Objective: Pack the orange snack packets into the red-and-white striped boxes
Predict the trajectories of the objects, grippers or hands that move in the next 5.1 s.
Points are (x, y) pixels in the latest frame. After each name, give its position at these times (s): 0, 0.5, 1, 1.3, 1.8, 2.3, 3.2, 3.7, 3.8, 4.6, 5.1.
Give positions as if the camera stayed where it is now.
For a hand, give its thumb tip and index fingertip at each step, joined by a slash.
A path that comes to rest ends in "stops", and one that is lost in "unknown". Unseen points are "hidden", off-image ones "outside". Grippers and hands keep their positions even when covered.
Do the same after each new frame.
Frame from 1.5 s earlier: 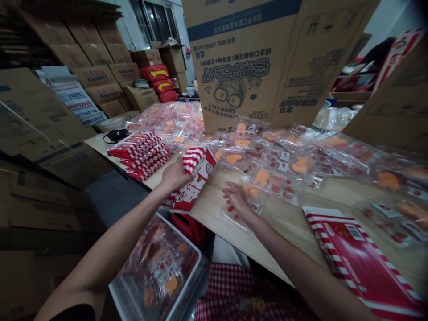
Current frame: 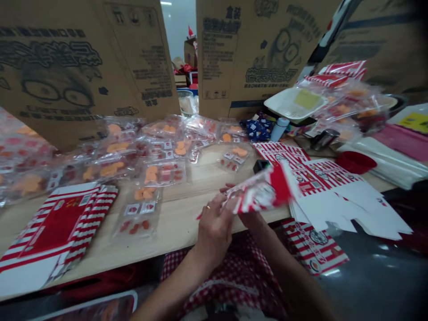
red-and-white striped box: (254, 193) (219, 186) (207, 227) (208, 235) (212, 234) (214, 239) (211, 238) (198, 183) (202, 183) (214, 189) (212, 191)
left hand: (228, 213)/(236, 200) (203, 199)/(198, 180) (190, 199)/(180, 184) (186, 202)/(185, 195) (196, 194)/(196, 188) (204, 199)/(199, 192) (199, 207)/(199, 198) (189, 185)/(191, 176) (197, 187)/(202, 180) (206, 185)/(207, 182) (210, 196)/(211, 190)

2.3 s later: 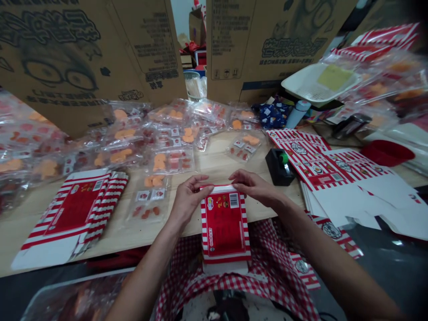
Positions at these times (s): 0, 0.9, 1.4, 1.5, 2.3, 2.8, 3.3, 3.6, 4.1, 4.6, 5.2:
red-and-white striped box: (225, 228) (222, 227) (214, 171) (217, 171) (229, 177) (226, 180) (223, 187) (215, 194) (216, 204) (209, 219) (207, 196)
clear packet of orange snacks: (245, 146) (245, 146) (245, 146) (245, 146) (245, 146) (245, 146) (245, 146) (245, 146) (245, 146) (245, 151) (243, 156)
left hand: (215, 188)/(210, 181) (210, 197)/(210, 187) (200, 174)/(204, 164) (209, 175)/(215, 168) (219, 174)/(220, 171) (224, 185)/(225, 180) (216, 180)/(226, 174) (208, 179)/(213, 174) (205, 220)/(204, 192) (185, 212)/(192, 203) (214, 216)/(211, 188)
right hand: (232, 188)/(232, 187) (232, 189)/(232, 191) (289, 169)/(290, 172) (287, 169)/(288, 171) (277, 178)/(275, 178) (231, 174)/(230, 155) (224, 180)/(221, 154) (223, 183)/(221, 153) (257, 157)/(256, 151) unknown

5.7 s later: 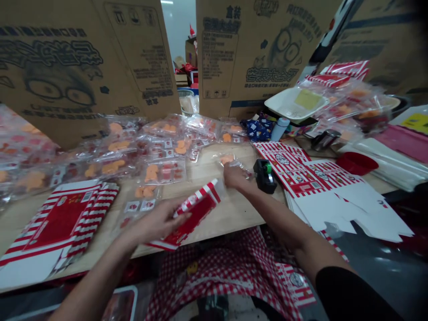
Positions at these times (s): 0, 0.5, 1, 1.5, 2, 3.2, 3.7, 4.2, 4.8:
red-and-white striped box: (189, 217) (191, 216) (183, 229) (188, 220) (198, 230) (194, 249) (192, 247) stops
clear packet of orange snacks: (234, 167) (232, 174) (228, 181) (226, 185) (218, 169) (197, 193) hidden hidden hidden
left hand: (190, 220)/(200, 208) (189, 194)/(194, 201) (184, 199)/(184, 202) (187, 186)/(189, 188) (187, 187)/(193, 195) (181, 202)/(186, 208) (182, 208)/(182, 210) (173, 215)/(171, 215) (167, 217)/(173, 213)
right hand: (229, 182)/(228, 165) (244, 166)/(234, 155) (238, 190)/(225, 182) (226, 188)/(230, 178) (223, 158)/(210, 149) (206, 169)/(197, 165) (200, 206)/(190, 210) (206, 213)/(202, 212) (208, 212)/(206, 203)

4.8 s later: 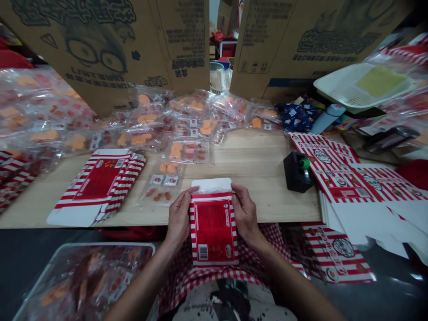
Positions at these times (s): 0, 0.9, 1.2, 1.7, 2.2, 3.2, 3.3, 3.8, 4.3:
red-and-white striped box: (214, 224) (232, 231) (233, 237) (234, 235) (232, 238) (237, 237) (237, 236) (240, 178) (241, 176)
left hand: (192, 194)/(197, 191) (223, 193)/(220, 185) (221, 202)/(222, 197) (223, 192)/(222, 190) (217, 206)/(221, 200) (237, 211)/(240, 202) (237, 209)/(243, 201) (246, 173)/(251, 167) (245, 174)/(248, 172)
right hand: (233, 196)/(231, 187) (240, 196)/(235, 187) (241, 200)/(227, 196) (243, 196)/(245, 194) (246, 208)/(246, 207) (254, 208)/(255, 211) (257, 205)/(255, 206) (307, 175)/(310, 176) (303, 186)/(309, 192)

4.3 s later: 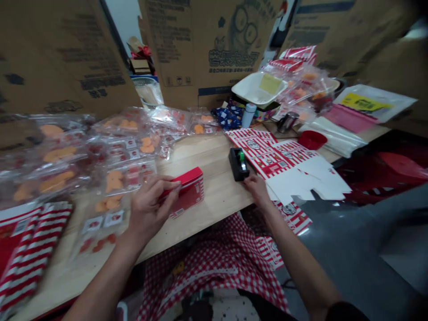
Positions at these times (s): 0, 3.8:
red-and-white striped box: (182, 193) outside

